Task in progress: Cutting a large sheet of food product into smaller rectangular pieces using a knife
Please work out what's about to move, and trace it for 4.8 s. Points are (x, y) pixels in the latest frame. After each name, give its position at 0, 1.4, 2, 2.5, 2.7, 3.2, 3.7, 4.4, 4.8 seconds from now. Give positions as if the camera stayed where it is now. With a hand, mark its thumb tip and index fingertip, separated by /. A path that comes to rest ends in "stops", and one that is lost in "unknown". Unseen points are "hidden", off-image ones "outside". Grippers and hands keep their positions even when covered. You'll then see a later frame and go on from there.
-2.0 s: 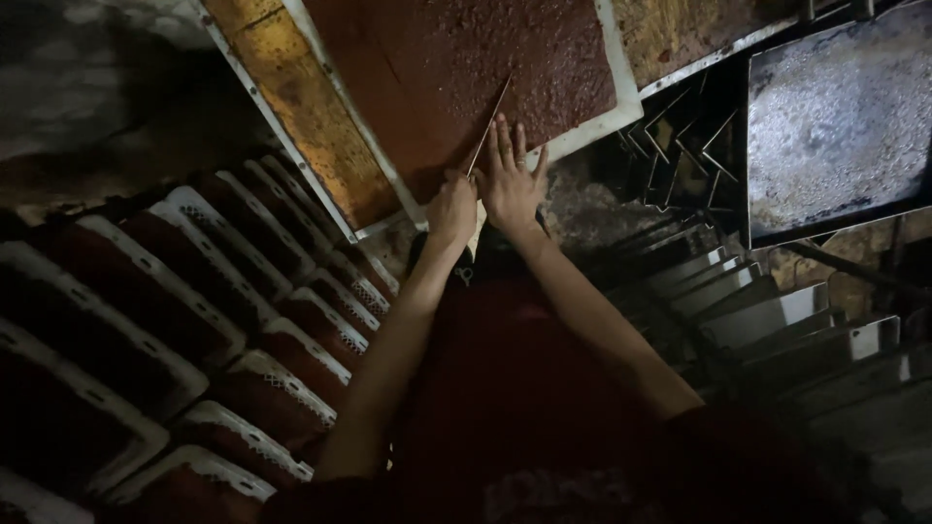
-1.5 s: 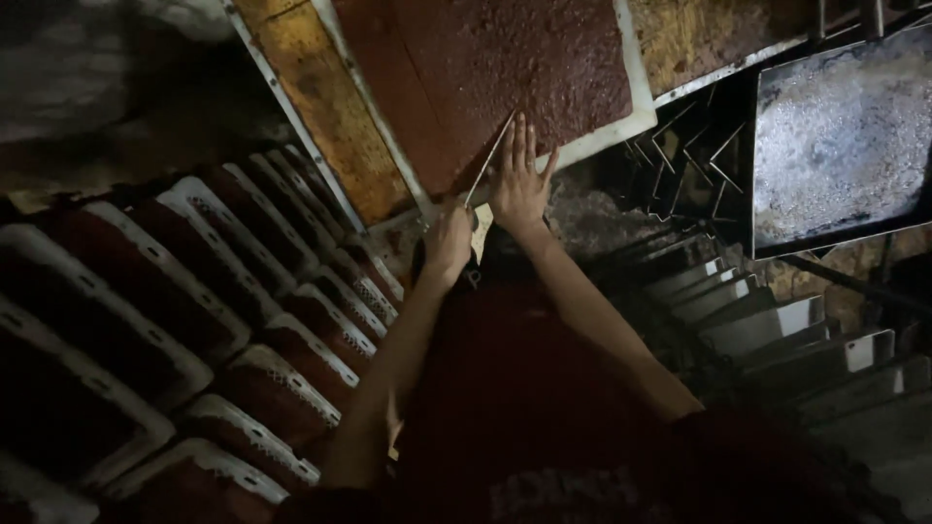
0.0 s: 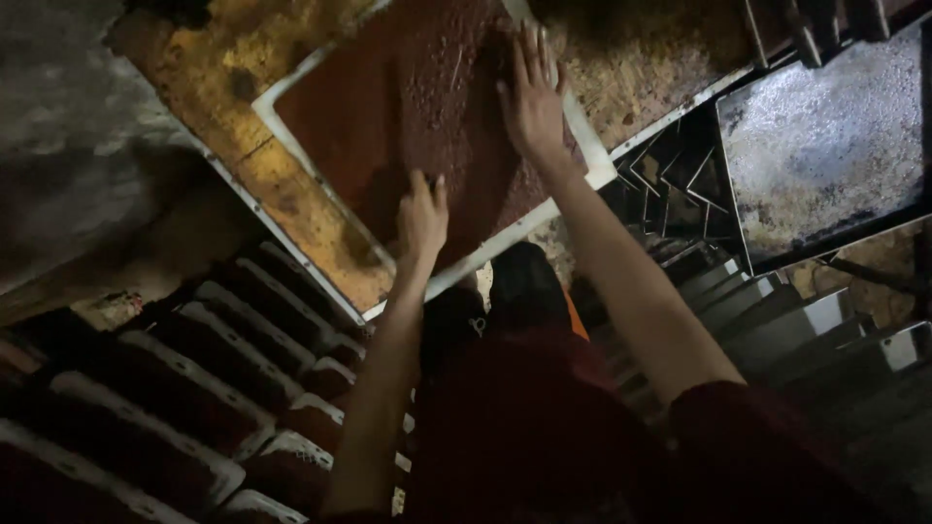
long kitchen knife: (449, 108) (488, 53) (470, 117) (455, 153) (453, 175) (449, 192) (442, 215) (442, 231) (436, 244)
left hand: (442, 180)/(421, 171) (484, 94)/(472, 108) (465, 167)/(453, 178) (452, 199)/(444, 209) (448, 221)/(434, 225) (446, 239)/(436, 243) (442, 259)/(437, 273) (445, 278)/(440, 284) (429, 291)/(423, 298)
right hand: (497, 82)/(510, 36) (483, 87)/(492, 42) (479, 93)/(494, 47) (463, 180)/(464, 138) (457, 195)/(465, 152) (445, 231)/(455, 187) (446, 249)/(454, 206) (426, 260)/(442, 219) (425, 259)/(442, 220)

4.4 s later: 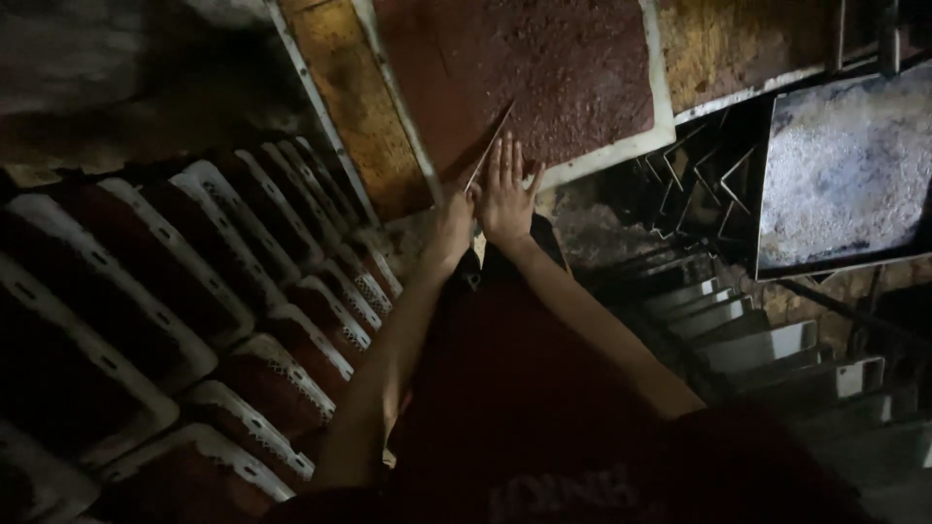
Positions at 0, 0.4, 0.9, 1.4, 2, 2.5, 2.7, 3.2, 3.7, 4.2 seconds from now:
long kitchen knife: (485, 154) (471, 170) (442, 233) (441, 230) outside outside outside outside outside (520, 28)
left hand: (477, 204)/(466, 212) (454, 216)/(442, 225) (427, 266)/(417, 245) (416, 263)/(397, 253) outside outside outside (539, 13)/(523, 23) (520, 45)/(503, 53) (500, 78)/(489, 93)
right hand: (466, 178)/(495, 137) (466, 175)/(496, 138) (464, 179)/(495, 140) (471, 184)/(503, 142) outside outside outside outside (538, 41)/outside (503, 100)/(510, 47)

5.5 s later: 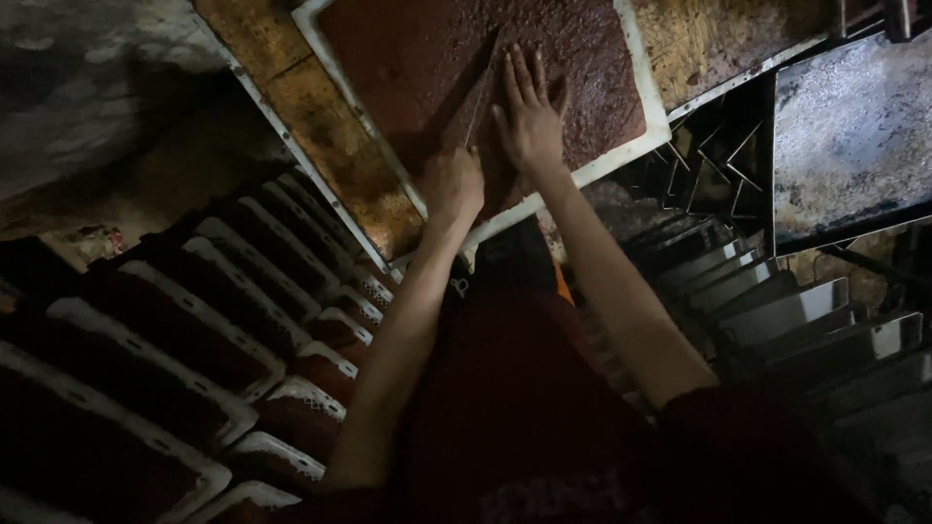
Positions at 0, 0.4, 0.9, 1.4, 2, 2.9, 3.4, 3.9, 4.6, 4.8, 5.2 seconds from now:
long kitchen knife: (479, 99) (483, 91) (474, 114) (467, 131) (472, 104) (448, 163) (439, 207) (411, 260) outside outside outside
left hand: (473, 148)/(471, 172) (477, 146)/(472, 158) (467, 167)/(458, 177) (460, 182)/(453, 192) (467, 158)/(458, 170) (438, 212)/(432, 217) (427, 248)/(418, 255) (378, 306)/(374, 280) (474, 26)/(464, 34) outside outside
right hand: (487, 102)/(506, 54) (473, 114)/(502, 59) (467, 114)/(496, 63) (469, 147)/(488, 103) (470, 147)/(489, 104) (437, 185)/(458, 141) (430, 188)/(455, 144) (428, 184)/(450, 141) (495, 36)/outside outside outside

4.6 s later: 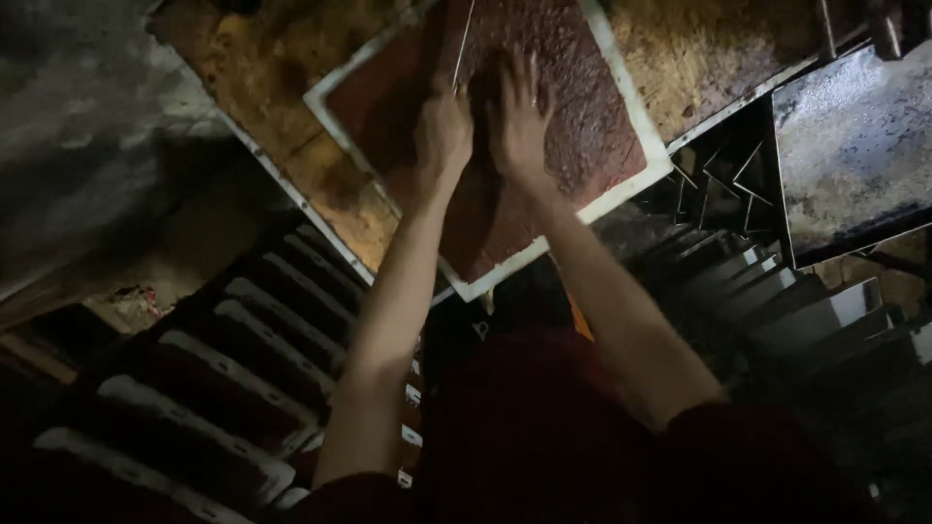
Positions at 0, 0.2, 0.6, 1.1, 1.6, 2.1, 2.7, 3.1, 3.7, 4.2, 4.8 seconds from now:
long kitchen knife: (462, 49) outside outside (476, 22) (471, 60) (456, 112) (441, 163) (432, 179) (418, 263) (364, 268) (361, 145)
left hand: (461, 87)/(453, 94) (487, 17)/(471, 25) (493, 5)/(479, 21) (475, 65)/(472, 91) (465, 113)/(465, 125) (447, 171)/(440, 176) (436, 211)/(421, 214) (425, 233)/(425, 244) (408, 306)/(398, 310) (384, 304)/(375, 292) (385, 196)/(383, 192)
right hand: (482, 96)/(499, 54) (493, 17)/outside (489, 10)/outside (486, 9)/outside (471, 58)/(486, 7) (453, 128)/(463, 85) (442, 180)/(452, 139) (425, 201)/(438, 160) (426, 205)/(438, 165) (483, 180)/(511, 145) (486, 179)/(498, 148)

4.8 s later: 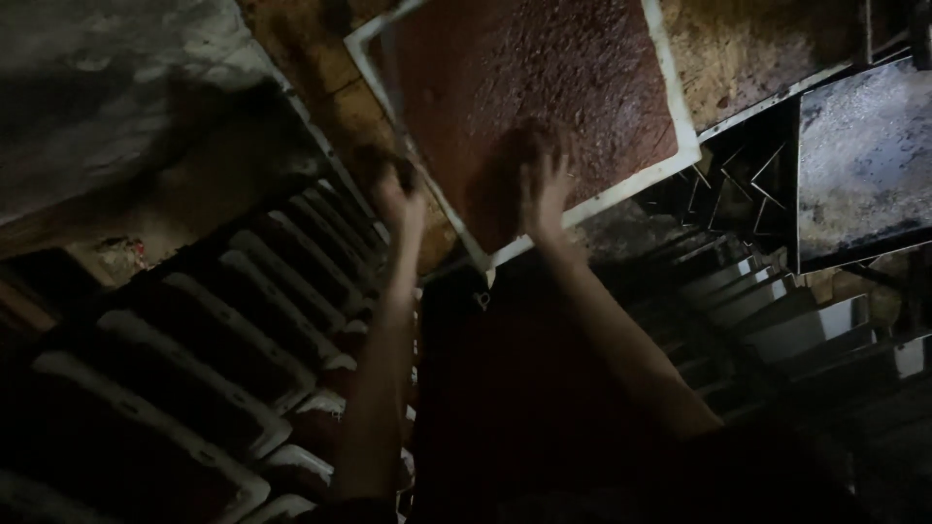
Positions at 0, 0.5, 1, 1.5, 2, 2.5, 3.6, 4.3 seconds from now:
long kitchen knife: (395, 111) (403, 30) (500, 6) (482, 45) (467, 97) (452, 128) (383, 104) (446, 29)
left hand: (412, 166)/(410, 162) (409, 67)/(396, 76) (498, 36)/(487, 50) (467, 103)/(459, 113) (452, 151)/(438, 154) (442, 175)/(433, 185) (394, 171)/(381, 166) (443, 60)/(435, 77)
right hand: (519, 157)/(534, 127) (503, 66)/(517, 20) (497, 31)/outside (493, 36)/outside (474, 82)/(496, 34) (447, 134)/(464, 92) (395, 133)/(404, 76) (442, 64)/(451, 15)

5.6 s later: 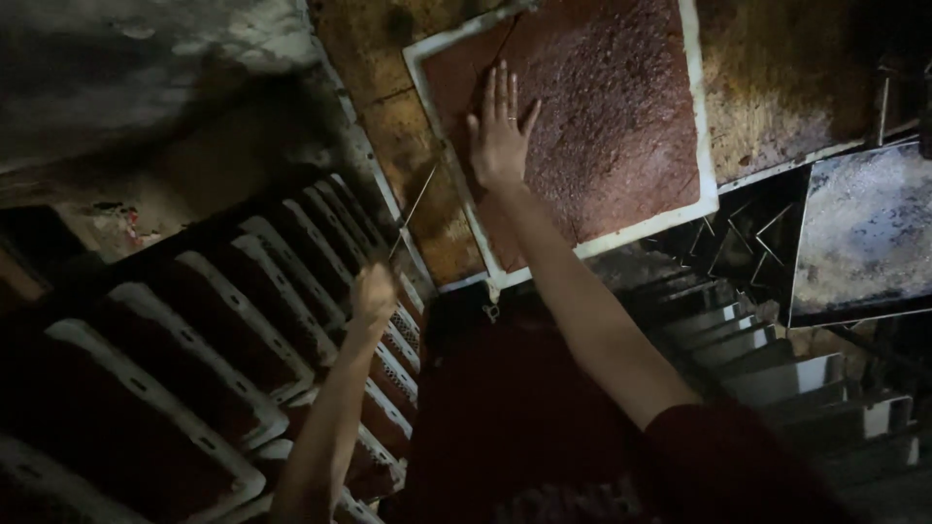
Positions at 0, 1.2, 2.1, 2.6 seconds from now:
long kitchen knife: (409, 218) (448, 61) (423, 114) (431, 196)
left hand: (387, 277)/(388, 275) (443, 84)/(426, 97) (404, 164)/(391, 146) (414, 222)/(398, 216)
right hand: (468, 107)/(499, 65) (454, 99)/(457, 55) (452, 102)/(462, 55) (498, 59)/(461, 42)

